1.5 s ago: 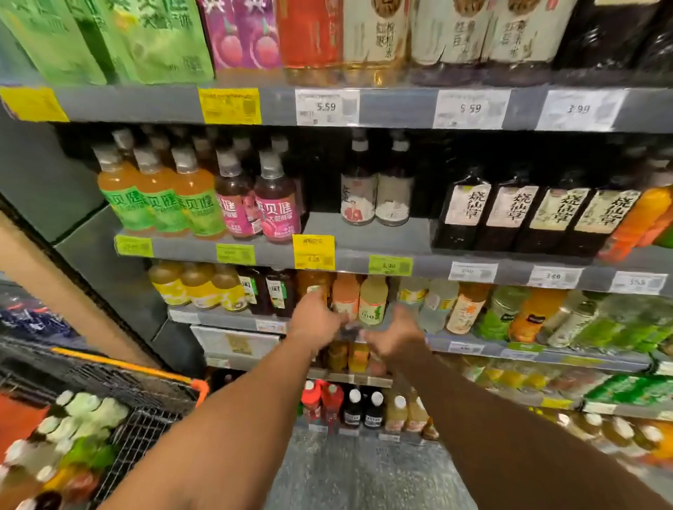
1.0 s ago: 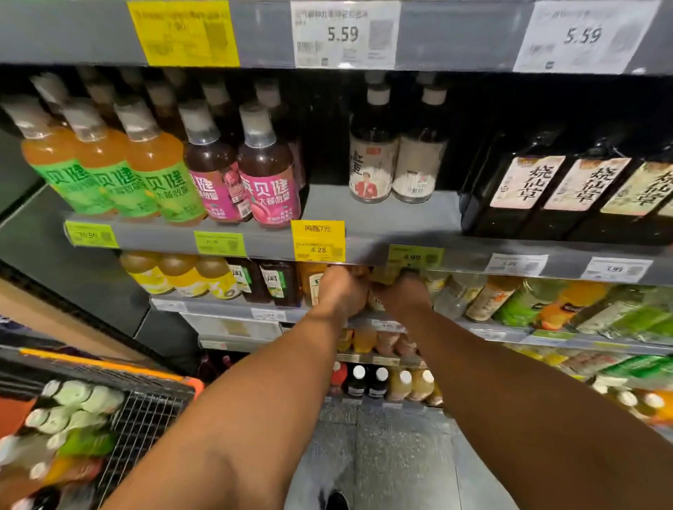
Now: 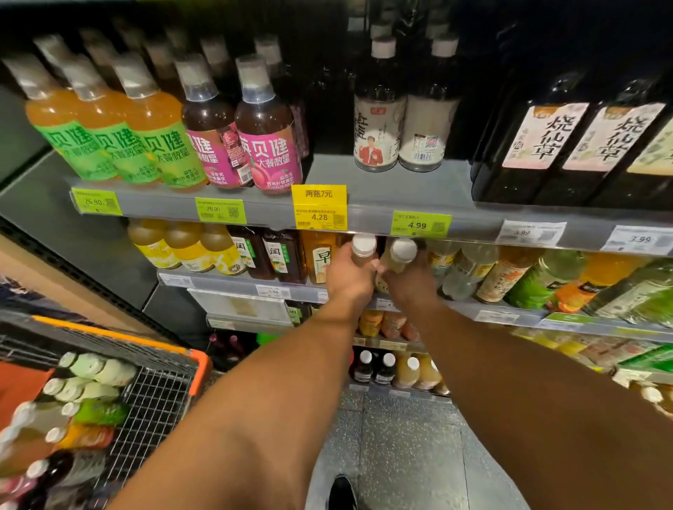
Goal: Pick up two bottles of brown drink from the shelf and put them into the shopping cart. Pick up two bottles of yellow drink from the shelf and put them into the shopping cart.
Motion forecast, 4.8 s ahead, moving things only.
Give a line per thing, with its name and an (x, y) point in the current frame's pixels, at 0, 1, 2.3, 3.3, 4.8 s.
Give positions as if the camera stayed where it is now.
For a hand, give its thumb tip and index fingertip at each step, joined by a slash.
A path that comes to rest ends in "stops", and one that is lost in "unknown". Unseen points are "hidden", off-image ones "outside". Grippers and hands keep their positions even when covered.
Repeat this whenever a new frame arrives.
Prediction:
peach-colored drink bottle with white cap: (363, 258) (4, 483) (96, 393) hidden (104, 388)
pale yellow drink bottle with white cap: (396, 262) (82, 427) (119, 372) hidden (129, 375)
left hand: (380, 261)/(367, 249) (34, 461)/(15, 456) (100, 389)/(91, 393) outside outside
right hand: (380, 264)/(407, 246) (57, 449)/(87, 399) (112, 379)/(127, 365) outside outside

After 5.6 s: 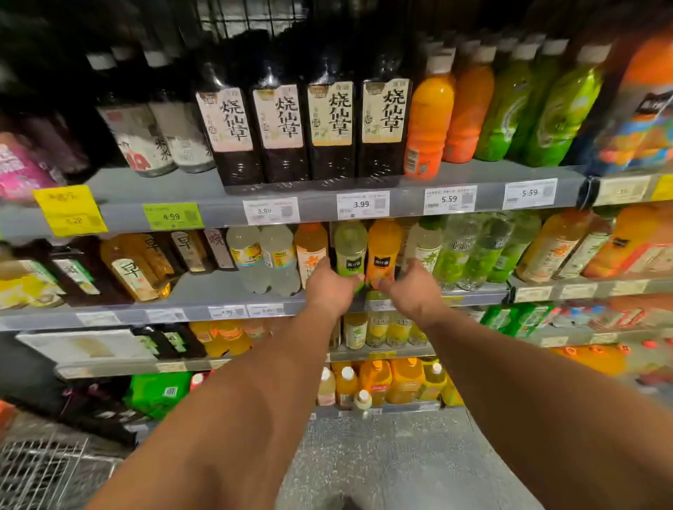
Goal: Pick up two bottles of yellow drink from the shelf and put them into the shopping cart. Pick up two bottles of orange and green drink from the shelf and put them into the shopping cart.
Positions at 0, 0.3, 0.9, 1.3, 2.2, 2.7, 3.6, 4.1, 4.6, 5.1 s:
green drink bottle with yellow cap: (350, 250) (350, 245) (354, 254) (298, 276) outside outside outside outside hidden hidden
orange juice bottle with yellow cap: (384, 251) (384, 247) (391, 252) (346, 265) outside outside outside outside stops
left hand: (362, 273)/(336, 262) (367, 256)/(343, 253) (373, 265)/(350, 255) (326, 290)/(302, 291) outside outside outside unknown
right hand: (375, 279)/(395, 270) (368, 265)/(386, 262) (372, 268)/(394, 259) (327, 287)/(353, 278) outside outside outside outside outside outside

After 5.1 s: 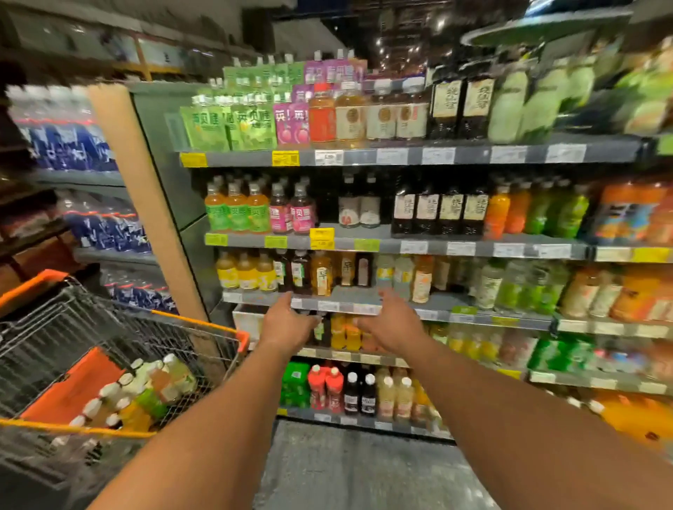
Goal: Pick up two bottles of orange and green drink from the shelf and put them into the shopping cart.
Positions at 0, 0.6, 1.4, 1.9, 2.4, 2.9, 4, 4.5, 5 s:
orange drink bottle with orange cap and white label: (578, 292) (578, 292) (578, 292) (578, 292) (578, 292) (575, 284) (446, 324) (312, 363) (185, 344)
pale drink bottle with green cap and white label: (607, 294) (607, 294) (607, 294) (607, 294) (607, 294) (597, 285) (476, 309) (335, 330) (218, 320)
left hand: (319, 316)/(294, 296) (626, 375)/(566, 326) outside/(672, 338) (628, 319)/(604, 310) (595, 301)/(578, 296) (588, 295)/(568, 291) (452, 335)/(434, 332) (327, 369)/(307, 373) (206, 350)/(184, 355)
right hand: (353, 319)/(373, 298) outside outside (647, 322)/(661, 321) (601, 299)/(612, 298) (590, 293)/(602, 293) (469, 322)/(470, 311) (333, 350)/(329, 333) (218, 341)/(223, 326)

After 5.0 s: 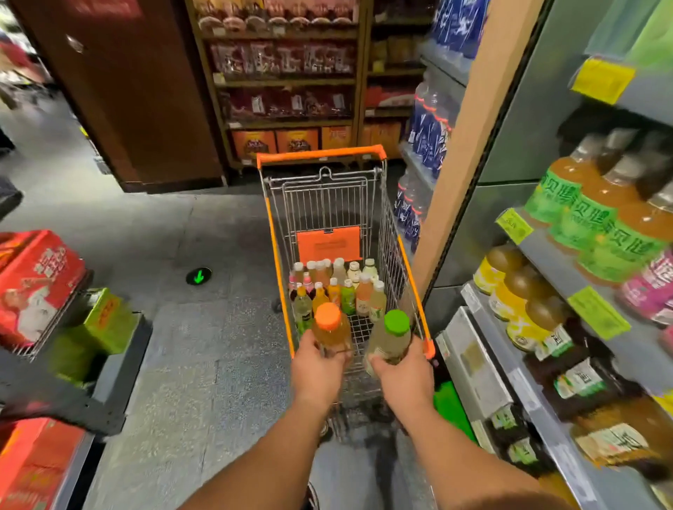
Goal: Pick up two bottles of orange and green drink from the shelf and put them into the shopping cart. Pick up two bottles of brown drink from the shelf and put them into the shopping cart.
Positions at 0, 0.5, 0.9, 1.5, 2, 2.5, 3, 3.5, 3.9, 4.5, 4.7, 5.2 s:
orange drink bottle with orange cap and white label: (330, 330) (336, 279) (341, 290) (340, 288) stops
pale drink bottle with green cap and white label: (389, 341) (361, 277) (362, 289) (357, 290) stops
left hand: (351, 350)/(332, 332) (342, 306)/(332, 297) (345, 312)/(338, 308) (347, 314)/(339, 310) (343, 316)/(340, 321) (342, 294)/(337, 293) (327, 332)/(334, 300) unknown
right hand: (370, 356)/(395, 345) (357, 311)/(357, 292) (355, 308)/(367, 303) (350, 312)/(362, 306) (351, 315)/(364, 313) (350, 291)/(361, 287) (347, 348)/(414, 368) unknown

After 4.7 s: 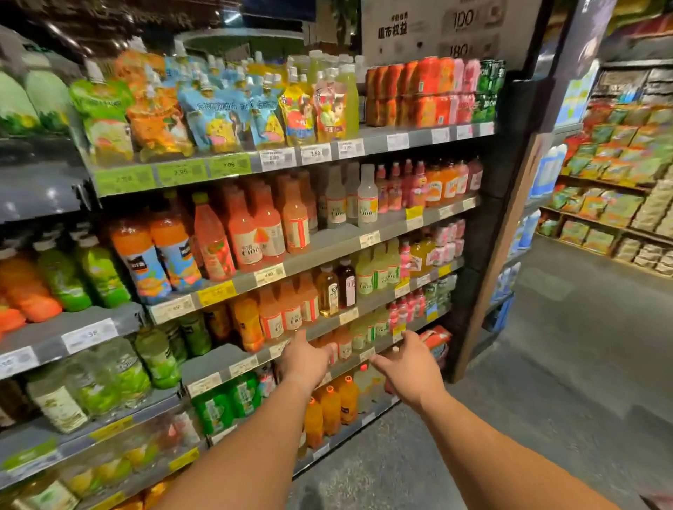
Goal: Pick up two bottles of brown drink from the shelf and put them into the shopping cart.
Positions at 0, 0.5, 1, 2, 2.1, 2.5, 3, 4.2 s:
amber tea bottle with white cap: (328, 291) (328, 291) (328, 283) (326, 288) (311, 301) (131, 490) outside hidden
dark brown tea bottle with white cap: (346, 285) (346, 285) (347, 277) (344, 280) (331, 289) (195, 417) outside hidden
left hand: (332, 341)/(305, 328) (351, 297)/(330, 295) (340, 284)/(323, 290) (341, 291)/(313, 279) (328, 302)/(297, 292) (177, 472)/(97, 490) unknown
right hand: (368, 354)/(399, 337) (363, 297)/(377, 285) (343, 283)/(355, 277) (343, 292)/(343, 267) (333, 303)/(328, 277) (200, 450)/(194, 401) outside unknown

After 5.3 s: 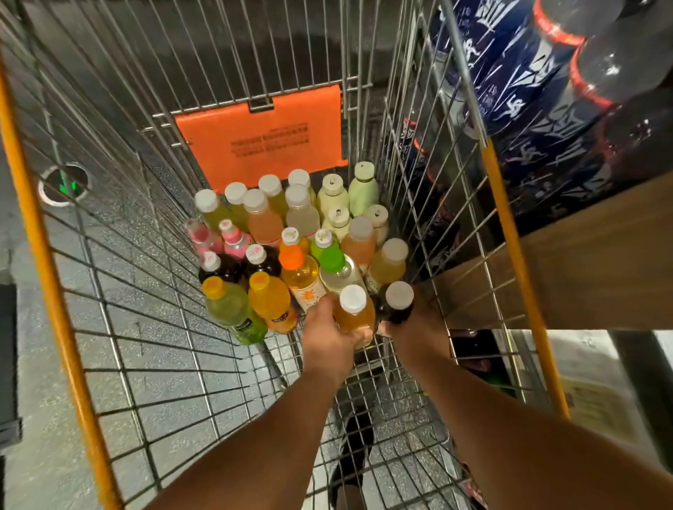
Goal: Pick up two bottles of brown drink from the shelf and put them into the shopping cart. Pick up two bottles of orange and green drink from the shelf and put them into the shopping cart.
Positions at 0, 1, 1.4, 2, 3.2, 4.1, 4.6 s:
left hand: (370, 332)/(340, 295) (249, 324)/(235, 324) unknown
right hand: (383, 322)/(397, 296) (268, 322)/(278, 298) (276, 319)/(288, 295) (271, 320)/(289, 297) unknown

